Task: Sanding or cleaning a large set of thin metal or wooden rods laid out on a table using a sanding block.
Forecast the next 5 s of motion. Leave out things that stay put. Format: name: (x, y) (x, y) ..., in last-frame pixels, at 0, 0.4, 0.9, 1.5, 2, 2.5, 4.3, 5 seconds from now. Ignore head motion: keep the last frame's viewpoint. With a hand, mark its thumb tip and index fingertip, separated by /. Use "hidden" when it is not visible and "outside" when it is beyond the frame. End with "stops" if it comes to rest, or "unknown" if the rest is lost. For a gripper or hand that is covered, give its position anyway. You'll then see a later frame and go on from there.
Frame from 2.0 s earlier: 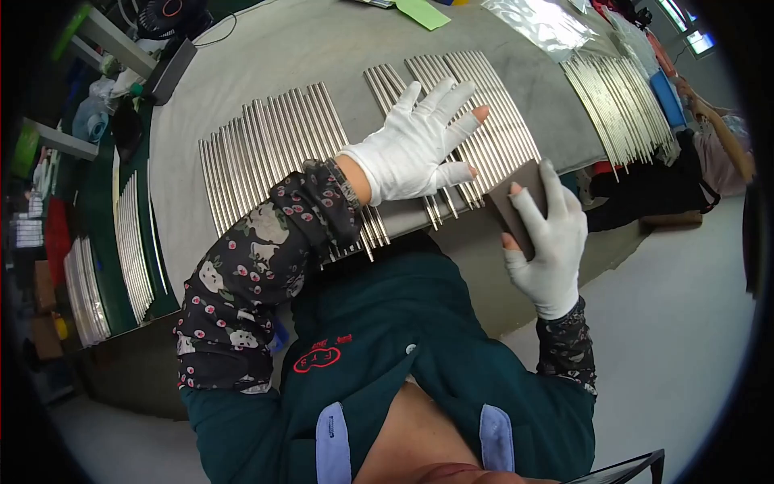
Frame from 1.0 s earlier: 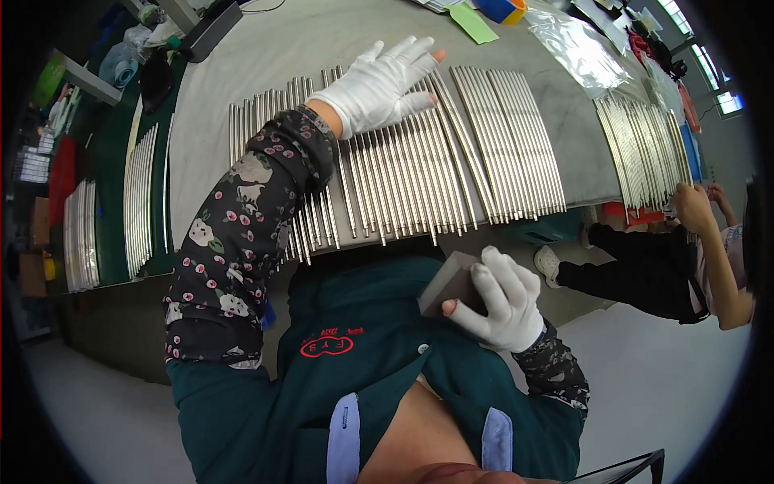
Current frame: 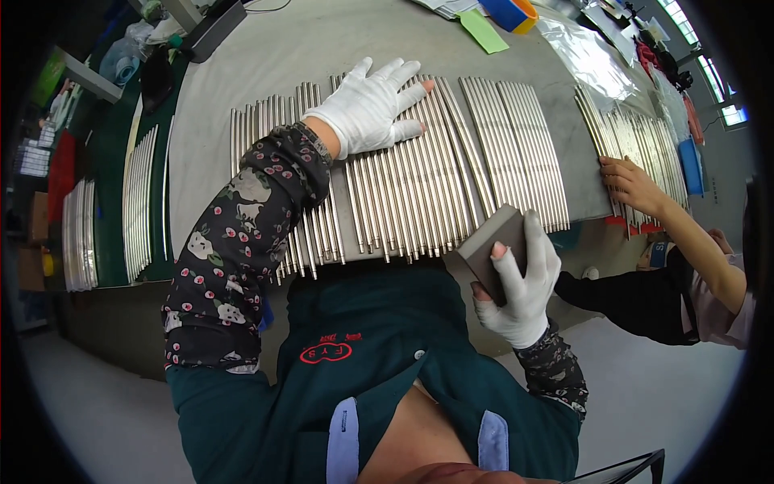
dark brown sanding block: (490, 252) (497, 238) (502, 227) (505, 223) (508, 219) (508, 217) (528, 208) (537, 194)
row of thin metal rods: (397, 169) (415, 171) stops
left hand: (416, 127)/(425, 82) (402, 143)/(411, 95) (405, 140)/(414, 91) stops
right hand: (477, 279)/(493, 242) (472, 276)/(496, 224) (477, 263)/(502, 212) unknown

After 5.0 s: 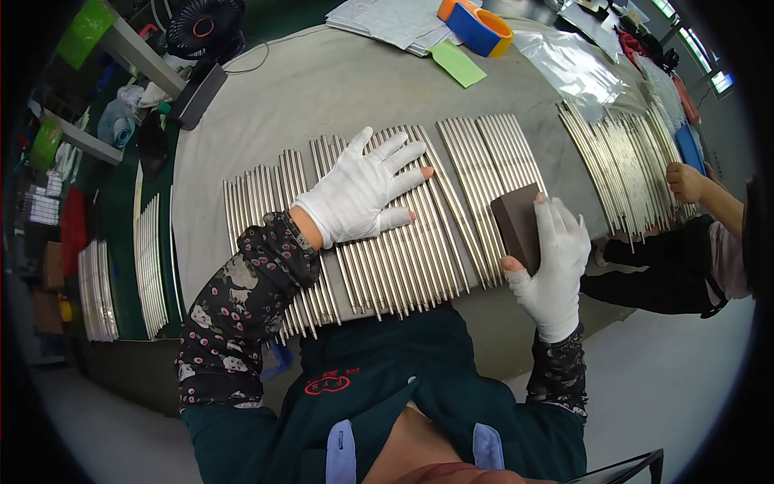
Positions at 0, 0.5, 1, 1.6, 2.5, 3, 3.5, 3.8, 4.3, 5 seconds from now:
dark brown sanding block: (519, 226) (527, 224) (527, 224) (527, 224) (525, 228) (544, 225) (578, 190) (567, 180) stops
row of thin metal rods: (387, 227) (387, 227) (390, 221) (391, 220) (391, 220) (393, 226) (411, 215) (417, 216) (416, 215) (409, 211)
thin metal rod: hidden hidden (448, 207) (423, 112) (356, 76) stops
left hand: (406, 217)/(424, 167) (408, 215)/(424, 167) (409, 209)/(427, 163) (408, 117)/(411, 115) (344, 120)/(349, 90) (406, 202)/(424, 150) (424, 183)/(440, 134) (425, 170)/(436, 123) (428, 172)/(434, 122) (418, 168)/(435, 122)
right hand: (497, 257)/(532, 203) (468, 295)/(468, 276) (479, 278)/(478, 277) (539, 276)/(551, 250) (504, 277)/(540, 208) (523, 252)/(557, 207) (589, 214)/(590, 177) (589, 208)/(573, 169) (576, 208)/(574, 168) (575, 207)/(572, 168)

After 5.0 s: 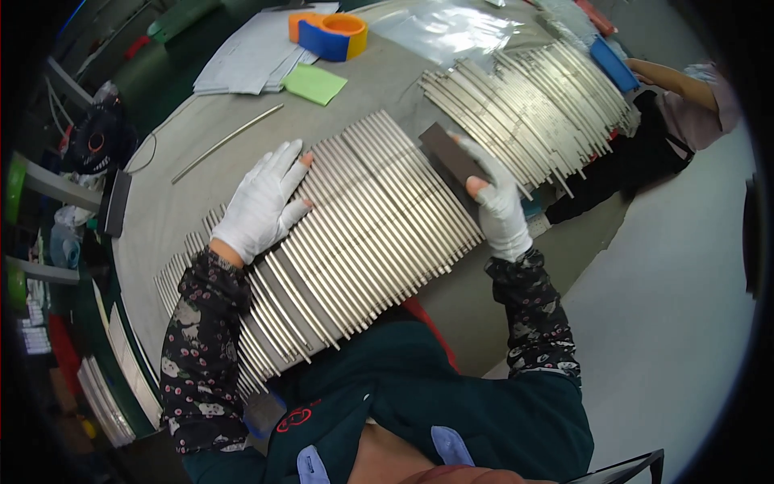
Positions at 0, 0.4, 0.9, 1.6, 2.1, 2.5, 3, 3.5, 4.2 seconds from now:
dark brown sanding block: (452, 159) (443, 169) (441, 167) (450, 163) (455, 182) (468, 249) (450, 272) (434, 270) (478, 282)
left hand: (308, 204)/(307, 155) (301, 208)/(303, 160) (306, 211)/(311, 161) (370, 232)/(381, 184) (366, 239)/(376, 186) unknown
right hand: (466, 181)/(456, 141) (451, 188)/(441, 147) (451, 185)/(438, 148) (483, 183)/(461, 147) (460, 203)/(469, 157) (461, 277)/(480, 230) (453, 304)/(461, 256) (451, 304)/(438, 260) (480, 314)/(481, 273)

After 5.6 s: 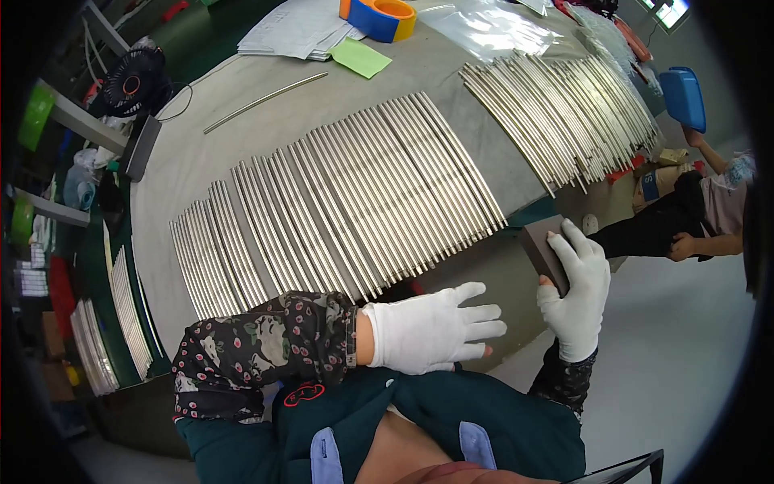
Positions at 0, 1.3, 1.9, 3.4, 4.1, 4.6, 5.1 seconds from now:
dark brown sanding block: (548, 252) (522, 257) (502, 264) (466, 235) (476, 247) (455, 256) (338, 284)
row of thin metal rods: (341, 206) (336, 218) (328, 222) (286, 238) (319, 225) (309, 228) (311, 226)
left hand: (444, 370)/(486, 341) (298, 166)/(300, 128) (302, 183)/(303, 139) (242, 285)/(231, 224) (263, 179)/(259, 146) (268, 187)/(257, 148) (266, 189)/(252, 159)
right hand: (547, 286)/(556, 238) (518, 286)/(526, 235) (507, 297)/(507, 246) (455, 261)/(473, 207) (462, 272)/(483, 220) (445, 283)/(461, 231) (338, 330)/(331, 275)

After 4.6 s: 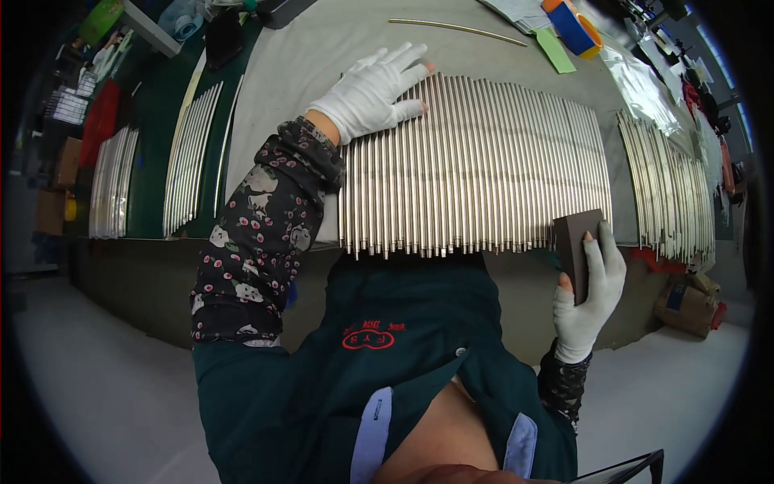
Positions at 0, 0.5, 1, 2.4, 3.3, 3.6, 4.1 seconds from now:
dark brown sanding block: (578, 252) (481, 228) (456, 218) (480, 210) (482, 210) (477, 210) hidden
left hand: (424, 105)/(428, 65) (418, 106)/(413, 71) (422, 104)/(413, 69) (437, 83)/(428, 72) (426, 85)/(416, 77) (427, 79)/(412, 70) (426, 75)/(409, 67)
right hand: (562, 270)/(590, 235) (446, 272)/(488, 217) (439, 260)/(457, 200) (451, 246)/(498, 184) (460, 240)/(493, 187) (456, 240)/(490, 187) unknown

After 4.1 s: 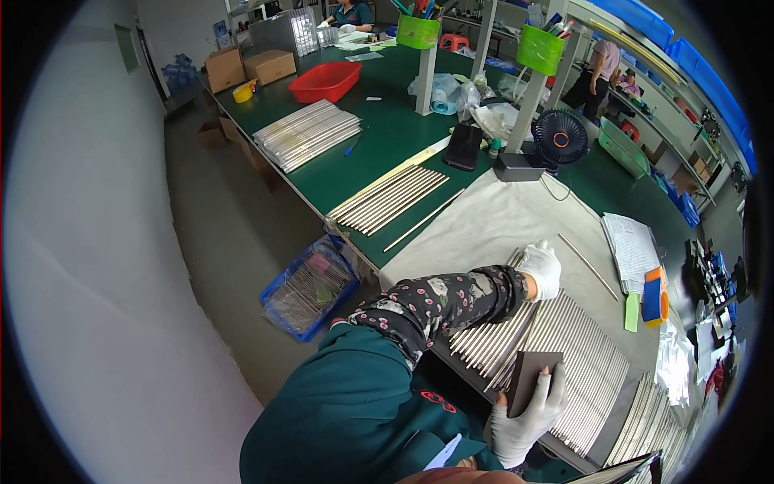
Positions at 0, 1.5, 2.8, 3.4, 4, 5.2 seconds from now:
dark brown sanding block: hidden (531, 375) (539, 368) (581, 374) (565, 275) (555, 268)
thin metal rod: (516, 338) (508, 330) (544, 306) (529, 238) (495, 214) (516, 211)
left hand: (550, 285)/(543, 271) (531, 284)/(514, 264) (550, 269)/(544, 265) (527, 200)/(528, 207) (484, 182)/(483, 186) (520, 206)/(521, 203)

